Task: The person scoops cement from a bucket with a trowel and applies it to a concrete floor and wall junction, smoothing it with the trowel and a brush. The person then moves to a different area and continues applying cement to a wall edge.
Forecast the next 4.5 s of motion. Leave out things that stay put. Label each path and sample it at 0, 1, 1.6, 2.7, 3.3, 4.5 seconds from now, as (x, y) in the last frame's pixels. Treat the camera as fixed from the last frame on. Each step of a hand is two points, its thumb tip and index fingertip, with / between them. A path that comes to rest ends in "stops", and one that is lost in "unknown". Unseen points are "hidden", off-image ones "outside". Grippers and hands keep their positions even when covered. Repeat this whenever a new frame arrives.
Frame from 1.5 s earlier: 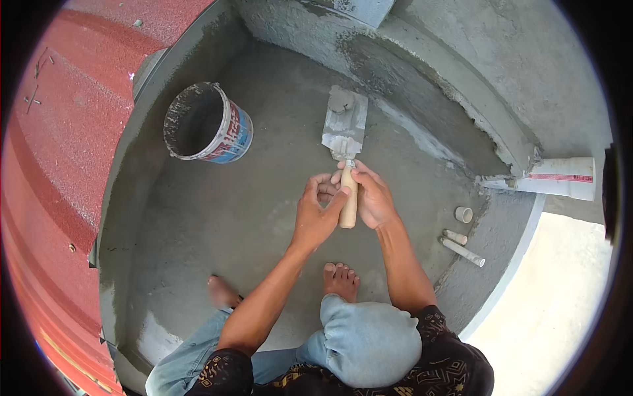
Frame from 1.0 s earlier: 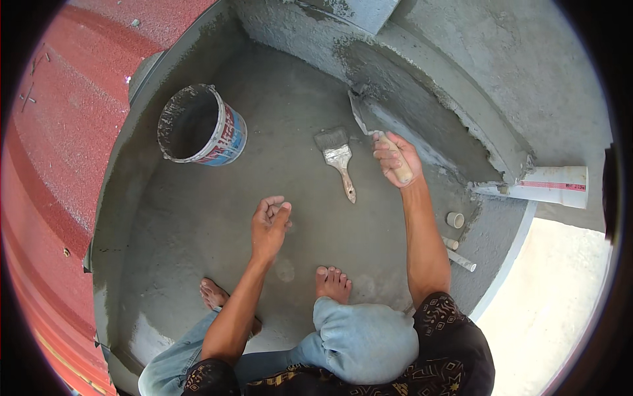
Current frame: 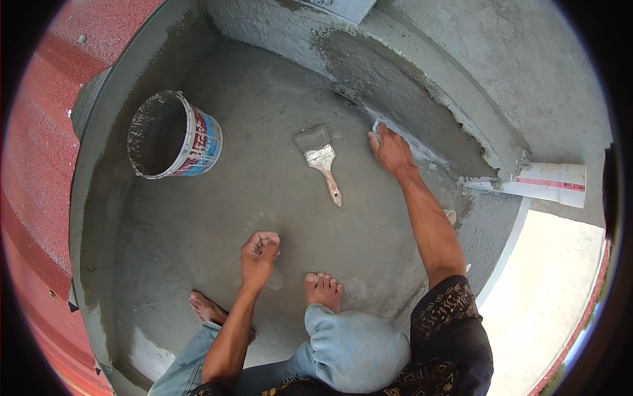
metal trowel with wooden handle: (370, 118) (387, 104) (378, 130) (365, 103) (377, 108) (321, 31)
right hand: (370, 135)/(378, 132) (386, 126)/(393, 126) (382, 153)/(390, 148) (365, 126)/(374, 123) (379, 131)/(389, 129) (326, 66)/(339, 56)

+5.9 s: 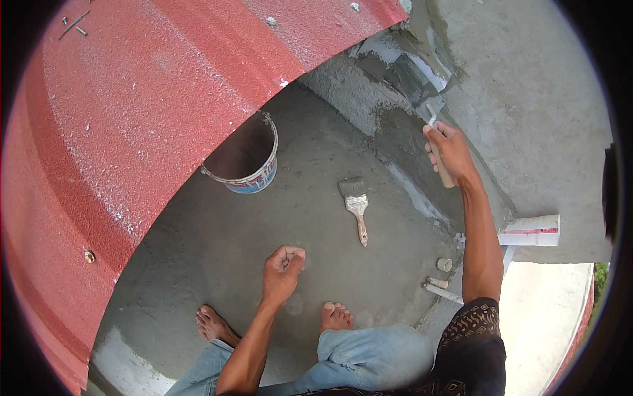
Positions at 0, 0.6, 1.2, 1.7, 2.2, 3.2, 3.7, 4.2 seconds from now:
metal trowel with wooden handle: (428, 109) (399, 88) (389, 104) (417, 128) (399, 102) (340, 172) (291, 162) (289, 170)
white and blue cement bucket: (243, 155) (243, 155) (243, 155) (243, 155) (243, 155) (285, 162) (298, 161) (293, 160)
left hand: (301, 254)/(303, 256) (315, 263)/(316, 265) (311, 268)/(311, 270) (318, 264)/(317, 266) (333, 269)/(333, 268) (278, 127)/(279, 119) (300, 122)/(300, 120) (297, 117)/(299, 117)
right hand: (426, 127)/(426, 138) (396, 105)/(396, 118) (383, 126)/(386, 138) (409, 148)/(408, 159) (388, 118)/(384, 130) (365, 211)/(365, 191) (300, 202)/(301, 196) (302, 198)/(302, 195)

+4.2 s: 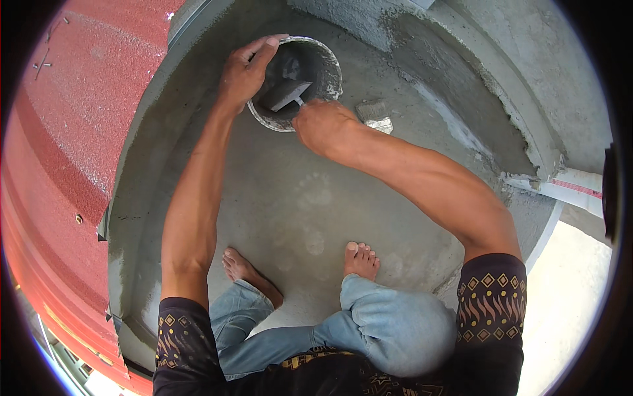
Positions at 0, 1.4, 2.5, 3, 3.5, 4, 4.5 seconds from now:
metal trowel with wooden handle: (293, 96) (315, 83) (321, 120) (349, 106) (430, 95) (412, 95) (419, 95)
white and blue cement bucket: (294, 84) (305, 78) (307, 85) (284, 78) (275, 80) (273, 84) (271, 87)
left hand: (278, 37)/(288, 38) (298, 31)/(304, 32) (320, 54)/(319, 48) (253, 43)/(256, 41) (234, 47)/(238, 47) (233, 52)/(235, 52) (229, 58)/(232, 57)
right hand: (312, 124)/(313, 121) (337, 114)/(337, 110) (320, 121)/(317, 135) (383, 123)/(361, 131) (425, 127)/(433, 117) (414, 116)/(420, 112) (424, 115)/(430, 111)

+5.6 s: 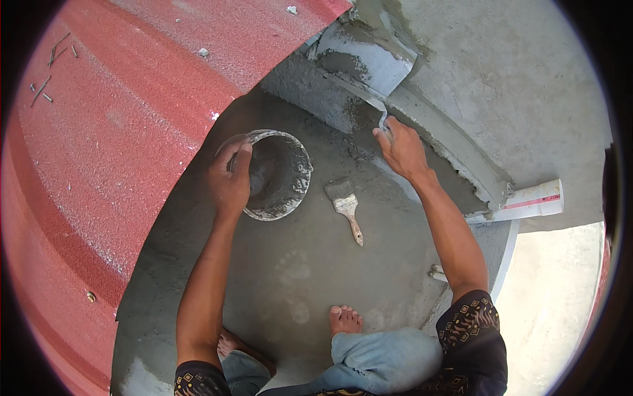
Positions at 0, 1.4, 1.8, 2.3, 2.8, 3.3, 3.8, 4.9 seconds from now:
metal trowel with wooden handle: (377, 105) (411, 108) (402, 110) (424, 106) (351, 101) (368, 98) (392, 102) (400, 89)
left hand: (247, 147)/(247, 140) (245, 146)/(245, 141) (247, 146)/(246, 140) (242, 148)/(242, 142) (250, 150)/(250, 145) (249, 150)/(248, 144) (251, 152)/(249, 146) (262, 150)/(260, 143)
right hand: (377, 131)/(387, 129) (405, 130)/(415, 137) (402, 127)/(409, 140) (429, 120)/(434, 137) (350, 127)/(359, 127) (361, 121)/(369, 124) (386, 119)/(396, 124) (400, 106)/(410, 123)

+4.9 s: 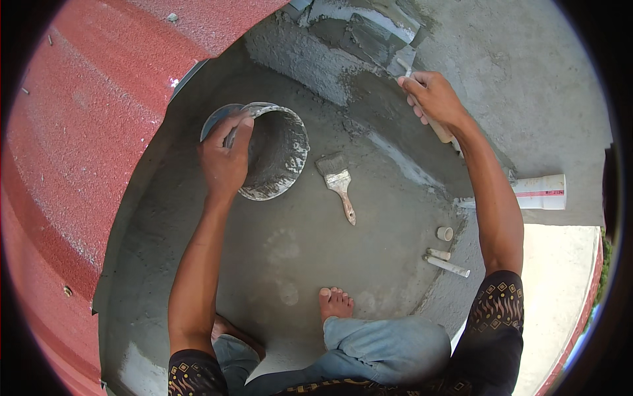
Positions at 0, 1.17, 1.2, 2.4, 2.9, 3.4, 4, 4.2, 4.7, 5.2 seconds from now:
metal trowel with wooden handle: (401, 61) (404, 95) (406, 96) (395, 128) (395, 109) (369, 162) (371, 145) stops
left hand: (248, 121)/(246, 114) (236, 114)/(234, 109) (235, 115)/(233, 109) (234, 117)/(231, 114) (239, 116)/(237, 113) (246, 116)/(242, 111) (238, 115)/(236, 110) (240, 114)/(236, 109) (227, 123)/(225, 119) (241, 124)/(237, 117)
right hand: (400, 79)/(411, 97) (398, 116)/(400, 133) (400, 117)/(401, 134) (384, 145)/(383, 155) (390, 128)/(388, 143) (372, 185)/(377, 181) (373, 165)/(378, 160) stops

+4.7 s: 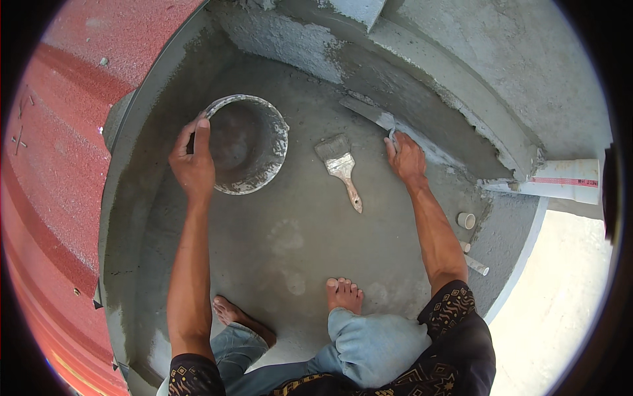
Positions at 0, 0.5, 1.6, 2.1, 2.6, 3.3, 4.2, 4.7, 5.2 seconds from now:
metal trowel with wooden handle: (383, 121) (377, 122) (307, 41) (328, 44) (320, 54) (316, 78) (330, 90) (326, 44) (340, 37)
left hand: (206, 122)/(207, 117) (219, 121)/(218, 113) (219, 143)/(218, 133) (214, 143)/(215, 132) (223, 145)/(222, 133) (224, 144)/(223, 132) (208, 143)/(209, 133) stops
right hand: (390, 141)/(396, 138) (385, 140)/(393, 134) (295, 56)/(300, 68) (314, 61)/(314, 76) (307, 72)/(307, 85) (311, 101)/(320, 101) (334, 109)/(344, 105) (311, 64)/(322, 71) (324, 56)/(328, 71)

